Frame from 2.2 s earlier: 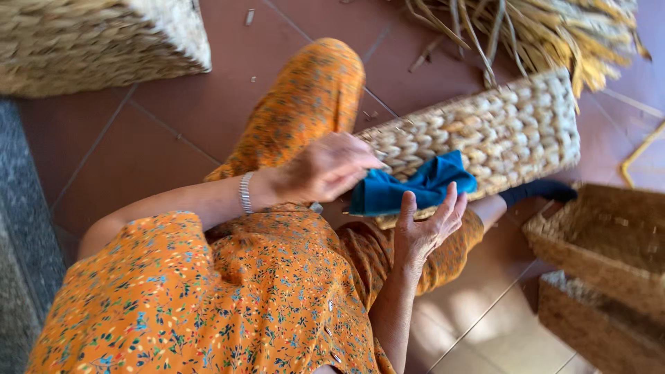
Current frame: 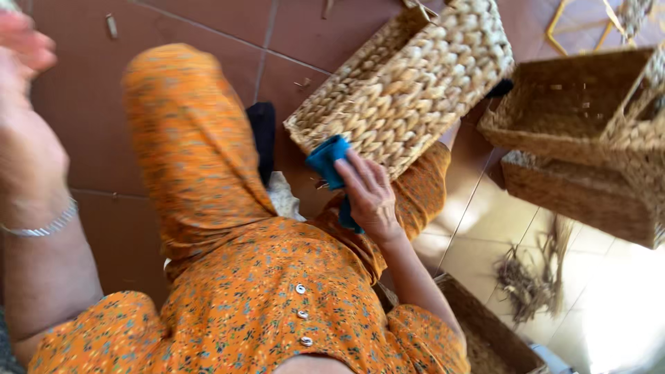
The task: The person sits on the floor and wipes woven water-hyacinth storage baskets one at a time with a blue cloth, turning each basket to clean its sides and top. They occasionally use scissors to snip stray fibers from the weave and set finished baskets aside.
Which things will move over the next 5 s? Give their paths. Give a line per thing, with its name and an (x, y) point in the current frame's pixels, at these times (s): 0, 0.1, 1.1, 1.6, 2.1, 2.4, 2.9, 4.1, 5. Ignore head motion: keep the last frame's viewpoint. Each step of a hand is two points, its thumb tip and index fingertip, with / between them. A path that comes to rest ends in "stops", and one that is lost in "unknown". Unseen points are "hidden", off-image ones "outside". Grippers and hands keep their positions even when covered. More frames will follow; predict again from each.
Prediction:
woven water-hyacinth basket: (400, 91) (406, 100) (382, 114) (392, 111) (370, 117) (382, 108) (374, 103) (440, 97) (445, 74)
blue cloth: (332, 166) (367, 136) (352, 161) (344, 175) (466, 129) (336, 183) (443, 104) (463, 164) (409, 116)
left hand: (14, 60)/(24, 43) (209, 107)/(206, 81) (317, 110)/(303, 124) (314, 111)/(305, 126) (309, 106)/(300, 120) (305, 110)/(297, 124) (354, 55)/(351, 50) (329, 114)/(350, 75) (356, 73)/(355, 94)
right hand: (352, 181)/(340, 160) (393, 146)/(379, 126) unknown

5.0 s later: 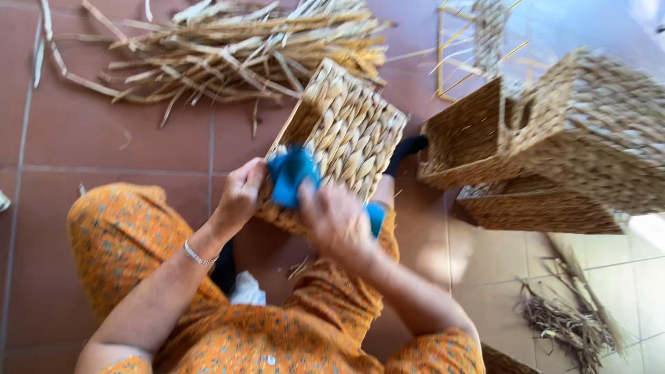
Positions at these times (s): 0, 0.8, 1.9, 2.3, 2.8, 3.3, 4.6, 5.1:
woven water-hyacinth basket: (332, 145) (331, 144) (323, 161) (327, 147) (319, 160) (323, 161) (286, 157) (259, 175)
blue cloth: (301, 182) (288, 199) (377, 92) (300, 205) (357, 104) (346, 101) (379, 164) (337, 184)
left hand: (260, 165)/(268, 180) (256, 157)/(265, 174) (257, 171)/(262, 184) (252, 164)/(261, 160) (251, 168)/(259, 163) (263, 174)/(268, 160) (182, 175)/(208, 160) (130, 187)/(171, 180)
right hand: (320, 198)/(315, 170) (297, 219)/(303, 194) (369, 102)/(387, 93) (303, 226)/(313, 204) (342, 126)/(359, 114) (354, 108)/(373, 96) (380, 167)/(377, 168) (341, 186)/(355, 176)

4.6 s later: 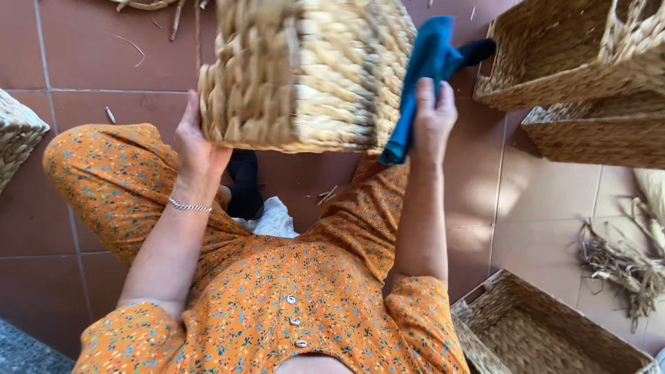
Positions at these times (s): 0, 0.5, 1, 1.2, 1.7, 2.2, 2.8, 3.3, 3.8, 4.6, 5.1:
woven water-hyacinth basket: (306, 71) (280, 95) (295, 93) (301, 109) (310, 107) (312, 107) (310, 106) (311, 106) (306, 98) (321, 127) (310, 137)
blue cloth: (424, 78) (372, 105) (414, 96) (406, 98) (260, 97) (305, 39) (404, 78) (296, 114) (271, 123) (247, 127) hidden
left hand: (190, 95)/(217, 76) (144, 109)/(187, 101) (197, 118)/(227, 111) (202, 120)/(237, 117) (220, 109)/(228, 99) (234, 111)/(222, 96) (236, 113)/(223, 98) (225, 108)/(221, 96) (209, 109)/(224, 101) (205, 115)/(213, 104) (204, 122)/(216, 110)
right hand: (425, 81)/(421, 83) (376, 108)/(394, 95) (412, 89)/(416, 92) (409, 82)/(424, 75) (286, 110)/(276, 81) (297, 52)/(313, 39) (403, 51)/(427, 28) (314, 131)/(309, 99) (287, 146)/(285, 116) (268, 138)/(259, 104) unknown

